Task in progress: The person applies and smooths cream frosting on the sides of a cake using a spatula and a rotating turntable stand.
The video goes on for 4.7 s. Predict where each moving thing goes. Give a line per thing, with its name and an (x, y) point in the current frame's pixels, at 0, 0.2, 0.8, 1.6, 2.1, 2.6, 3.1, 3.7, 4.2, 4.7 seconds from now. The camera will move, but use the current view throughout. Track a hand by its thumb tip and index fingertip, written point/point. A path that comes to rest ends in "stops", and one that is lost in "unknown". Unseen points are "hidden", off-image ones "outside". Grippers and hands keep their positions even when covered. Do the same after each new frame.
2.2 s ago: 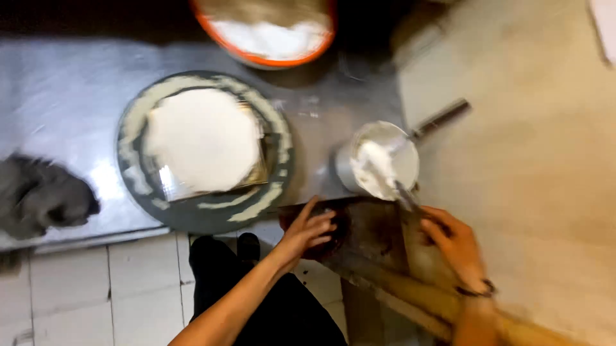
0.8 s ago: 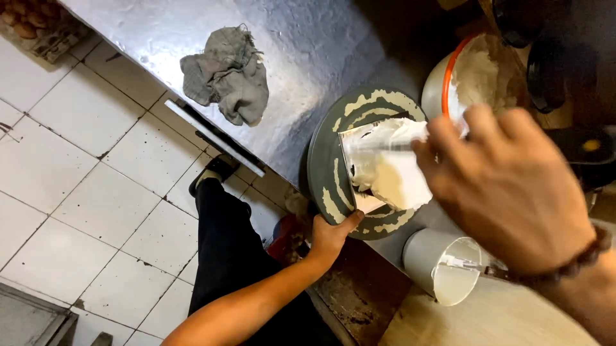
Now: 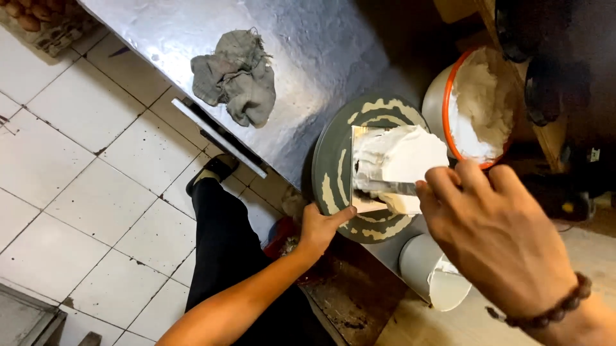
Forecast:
black-handled metal icing spatula: (414, 188) (424, 155) (519, 262) (400, 338) outside outside (463, 332) (436, 196) (421, 162) (423, 165)
worn gray-green cake turntable: (375, 168) (374, 170) (372, 174) (366, 185) (366, 185) (366, 185) (366, 185) (374, 166) (372, 166) (374, 171)
white frosted cake on a square foil board: (400, 168) (397, 172) (401, 174) (390, 189) (390, 189) (390, 189) (390, 189) (401, 167) (396, 171) (398, 178)
left hand: (352, 209)/(350, 207) (346, 204)/(346, 204) (346, 260)/(350, 243) (393, 325)/(391, 276) (400, 327)/(396, 279) (401, 325)/(396, 279) (355, 285)/(346, 255) (319, 190)/(324, 178) (336, 176)/(332, 166) (352, 220)/(349, 214)
right hand: (444, 208)/(435, 171) (451, 175)/(441, 150) (564, 306)/(548, 275) outside/(403, 340) outside outside outside/(470, 344) (478, 226)/(453, 182) (447, 182)/(435, 159) (451, 183)/(446, 159)

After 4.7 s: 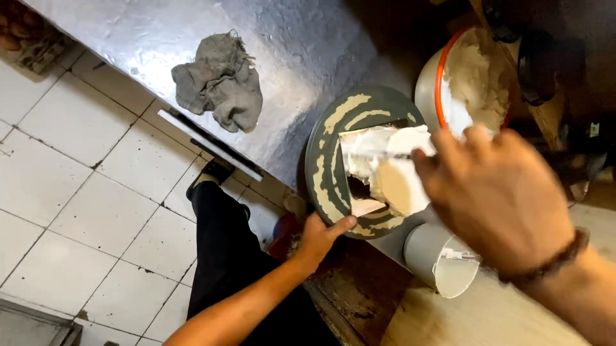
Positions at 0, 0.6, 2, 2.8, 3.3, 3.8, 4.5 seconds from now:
black-handled metal icing spatula: (412, 156) (413, 169) (424, 317) (459, 324) (435, 331) (472, 342) (392, 327)
worn gray-green cake turntable: (369, 162) (365, 164) (344, 179) stops
white frosted cake on a square foil board: (393, 167) (389, 170) (369, 191) stops
left hand: (350, 214)/(347, 208) (334, 198)/(334, 198) (371, 284)/(385, 250) (397, 259)/(377, 268) (395, 261)/(378, 269) (392, 255)/(379, 270) (395, 262)/(379, 278)
right hand: (442, 173)/(436, 148) (451, 181)/(425, 153) (431, 329)/(425, 315) (466, 334)/(461, 325) outside/(438, 332) outside outside/(392, 339)

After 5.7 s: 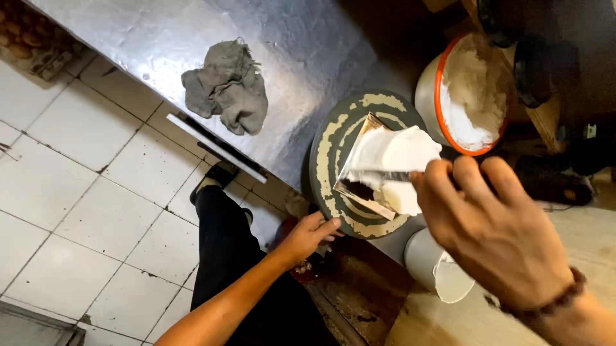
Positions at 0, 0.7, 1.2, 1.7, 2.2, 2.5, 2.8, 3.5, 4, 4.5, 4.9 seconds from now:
black-handled metal icing spatula: (410, 177) (414, 192) (411, 185) (415, 174) (436, 191) (538, 287) (465, 323) (390, 318) outside (403, 315) (414, 321)
white frosted cake on a square foil board: (397, 167) (400, 172) (398, 168) (395, 168) (404, 166) (391, 181) stops
left hand: (338, 220)/(344, 219) (338, 221)/(345, 218) (331, 207)/(341, 203) (324, 197)/(333, 193) (327, 213)/(335, 202) (332, 279)/(339, 262) (354, 295)/(368, 270) (377, 289)/(383, 253) (395, 255)/(374, 262) (393, 256)/(377, 280) (386, 268)/(374, 280)
right hand: (438, 192)/(432, 162) (447, 209)/(445, 181) (439, 204)/(433, 170) (449, 187)/(429, 161) (479, 225)/(462, 189) (570, 321)/(561, 293) (472, 342)/(467, 325) (391, 340)/(390, 325) outside (409, 333)/(402, 323) (412, 341)/(413, 330)

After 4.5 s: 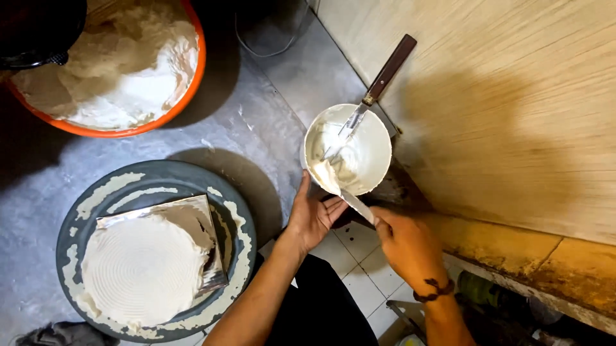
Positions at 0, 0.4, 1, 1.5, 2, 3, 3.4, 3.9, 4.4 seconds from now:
black-handled metal icing spatula: (362, 210) (377, 198) (395, 160) (364, 215) (405, 213) (391, 188) (335, 165) outside outside
worn gray-green cake turntable: (156, 252) (156, 252) (156, 252) (156, 252) (156, 252) (156, 252) (156, 252) (117, 248) (121, 232)
white frosted cake on a square foil board: (144, 267) (144, 267) (144, 267) (144, 267) (144, 267) (144, 267) (144, 267) (95, 258) (104, 242)
left hand: (304, 172)/(337, 184) (305, 200)/(328, 197) (256, 271)/(265, 245) (322, 218)/(311, 184) (319, 205)/(307, 173) (322, 211)/(304, 178) (248, 266)/(240, 233) (174, 292)/(181, 265) (182, 281)/(196, 255)
right hand: (378, 220)/(373, 211) (390, 220)/(387, 203) (408, 196)/(409, 171) (378, 244)/(375, 224) (428, 227)/(427, 213) (409, 201)/(409, 186) (377, 181)/(368, 163) outside outside

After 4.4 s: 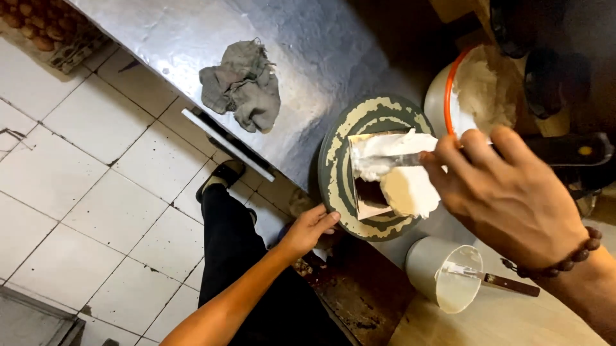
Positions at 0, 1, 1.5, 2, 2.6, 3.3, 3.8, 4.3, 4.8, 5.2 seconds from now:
black-handled metal icing spatula: (424, 159) (409, 171) (418, 164) (408, 179) (414, 172) (418, 143) (420, 135) (413, 166) (415, 137) (417, 136)
worn gray-green cake turntable: (378, 168) (381, 163) (381, 162) (382, 162) (382, 163) (380, 156) stops
white frosted cake on a square foil board: (399, 173) (401, 165) (401, 163) (402, 162) (402, 162) (400, 155) (405, 157) (408, 157) (405, 154) (404, 154)
left hand: (335, 214)/(342, 214) (338, 208)/(344, 200) (334, 203)/(340, 190) (338, 207)/(345, 202) (335, 196)/(341, 189) (335, 198)/(337, 185) (349, 219)/(354, 214) (351, 218)/(354, 214) (350, 214)/(352, 213) (345, 207)/(349, 199)
right hand: (450, 174)/(437, 147) (442, 186)/(432, 157) (444, 184)/(427, 156) (439, 195)/(428, 168) (442, 189)/(429, 162) (452, 162)/(428, 136) (461, 170)/(427, 138) (449, 182)/(426, 150) (444, 157)/(425, 138) (441, 159)/(430, 140)

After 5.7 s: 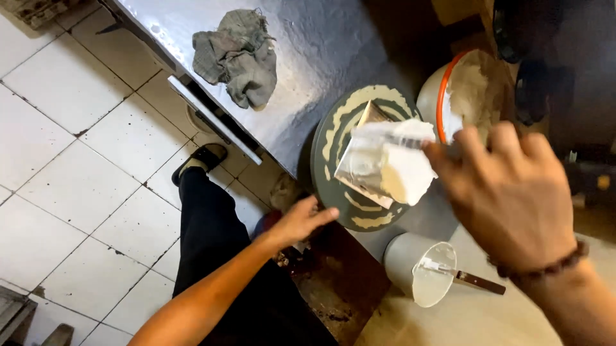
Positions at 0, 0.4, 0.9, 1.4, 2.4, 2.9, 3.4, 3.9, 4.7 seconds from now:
black-handled metal icing spatula: (424, 144) (411, 179) (411, 181) (412, 185) (415, 188) (415, 192) (428, 257) outside outside
worn gray-green cake turntable: (372, 158) (369, 156) (371, 152) (371, 150) (369, 149) (366, 154) (367, 161) (378, 206) (378, 206)
white frosted cake on a square foil board: (395, 160) (396, 156) (397, 154) (398, 154) (394, 149) (396, 152) (391, 165) (404, 213) (404, 213)
left hand: (332, 208)/(322, 196) (320, 178)/(314, 165) (316, 168)/(314, 150) (319, 171)/(321, 159) (323, 182)/(321, 170) (328, 203)/(329, 194) (320, 211)/(324, 182) (340, 325)/(349, 315) (358, 322)/(359, 302)
right hand: (450, 173)/(431, 146) (441, 195)/(439, 178) (442, 200)/(431, 174) (444, 203)/(434, 180) (449, 206)/(429, 179) (442, 209)/(428, 184) (457, 283)/(442, 261) outside outside

